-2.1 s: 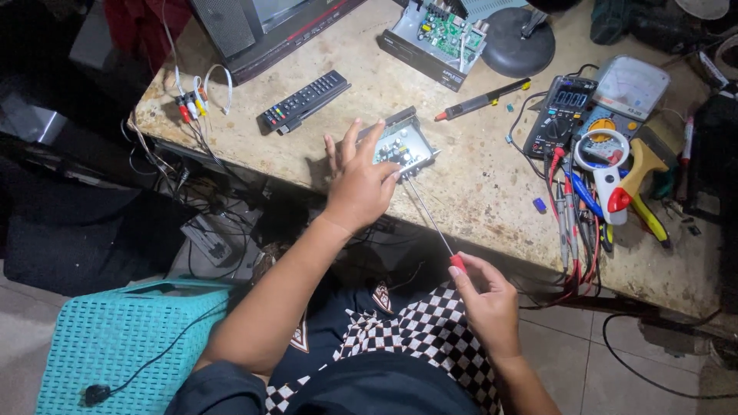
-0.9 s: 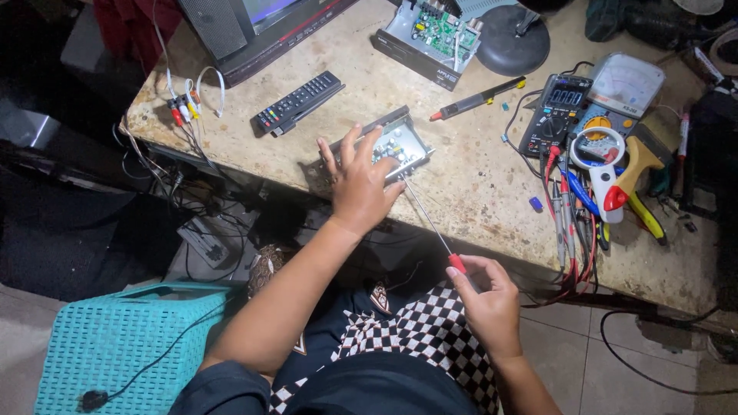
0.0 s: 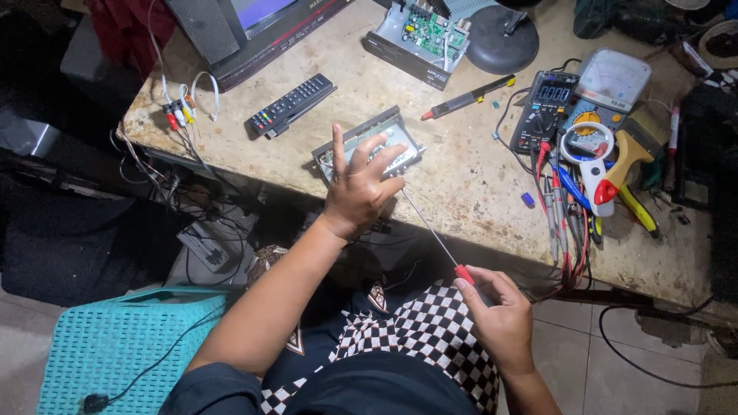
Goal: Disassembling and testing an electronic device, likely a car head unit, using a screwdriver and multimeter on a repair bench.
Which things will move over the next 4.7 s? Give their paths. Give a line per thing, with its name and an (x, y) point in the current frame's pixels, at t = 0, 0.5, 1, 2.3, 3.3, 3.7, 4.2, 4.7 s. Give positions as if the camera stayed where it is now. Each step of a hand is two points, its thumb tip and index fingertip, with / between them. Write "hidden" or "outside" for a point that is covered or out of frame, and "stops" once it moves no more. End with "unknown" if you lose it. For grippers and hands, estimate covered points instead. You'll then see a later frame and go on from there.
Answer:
red and black screwdriver: (454, 263) (450, 254) (446, 248) (444, 246) (441, 248) (439, 248) (450, 248) (547, 253)
left hand: (404, 172)/(395, 188) (397, 186)/(390, 161) (397, 181)/(387, 165) (381, 181)/(387, 175) (382, 181)/(388, 178) (381, 181)/(387, 173) (382, 179)/(385, 168) (385, 172)/(382, 158)
right hand: (459, 283)/(462, 270) (454, 273)/(458, 260) (449, 267)/(452, 255) (446, 264)/(449, 263) (441, 264)/(439, 267) (443, 260)/(442, 260) (461, 259)/(451, 254) (560, 280)/(564, 269)

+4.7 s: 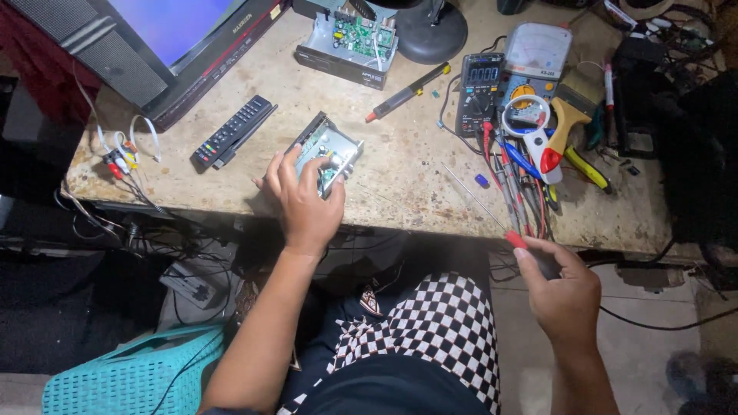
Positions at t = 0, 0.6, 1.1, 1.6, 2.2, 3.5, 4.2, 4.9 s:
red and black screwdriver: (504, 229) (494, 224) (501, 234) (504, 233) (481, 237) (245, 101) stops
left hand: (335, 181)/(328, 168) (381, 193)/(375, 183) (439, 174)/(431, 137) (436, 175)/(430, 155) (376, 181)/(384, 176) (285, 175)/(279, 158) (284, 173)/(281, 163) (284, 173)/(282, 166)
right hand: (520, 254)/(523, 242) (510, 246)/(513, 233) (517, 256)/(519, 244) (520, 257)/(522, 245) (504, 253)/(505, 243) (247, 128)/(228, 58) (246, 127)/(226, 66) (247, 130)/(225, 65)

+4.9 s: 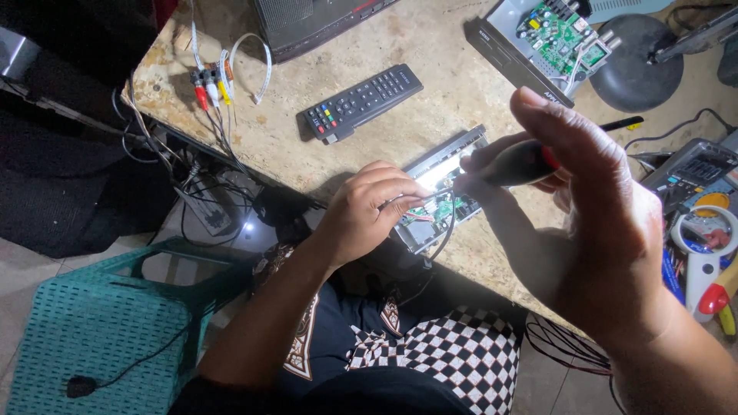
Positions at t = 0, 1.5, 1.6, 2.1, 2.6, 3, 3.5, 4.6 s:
red and black screwdriver: (500, 169) (487, 189) (483, 187) (499, 179) (499, 187) (500, 182) (496, 180) (708, 327)
left hand: (422, 204)/(424, 196) (430, 256)/(404, 203) (429, 256)/(404, 204) (430, 253)/(403, 203) (429, 254)/(403, 203) (431, 255)/(403, 204) (431, 254)/(398, 205) (425, 272)/(386, 226)
right hand: (465, 188)/(529, 113) (456, 198)/(530, 148) (464, 206)/(528, 154) (460, 196)/(558, 157) (453, 203)/(555, 164) (463, 204)/(552, 164) (460, 207)/(550, 164) (728, 370)/outside

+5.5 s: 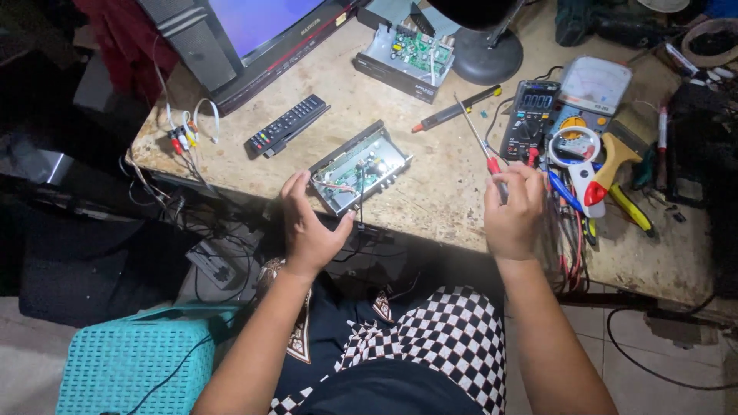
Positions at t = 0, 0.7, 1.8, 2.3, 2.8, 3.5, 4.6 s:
thin black cable with plug: (361, 211) (404, 204) (395, 239) (394, 239) (391, 238) (394, 238) (388, 243)
left hand: (350, 213)/(307, 173) (344, 214)/(310, 155) (371, 163)/(386, 142) (371, 162)/(385, 144) (370, 162)/(386, 144) (373, 165)/(384, 152) (347, 167)/(352, 159)
right hand: (489, 179)/(494, 184) (399, 210)/(399, 195) (402, 169)/(406, 166) (401, 170)/(404, 167) (400, 170)/(403, 167) (402, 173)/(405, 169) (384, 160)/(380, 154)

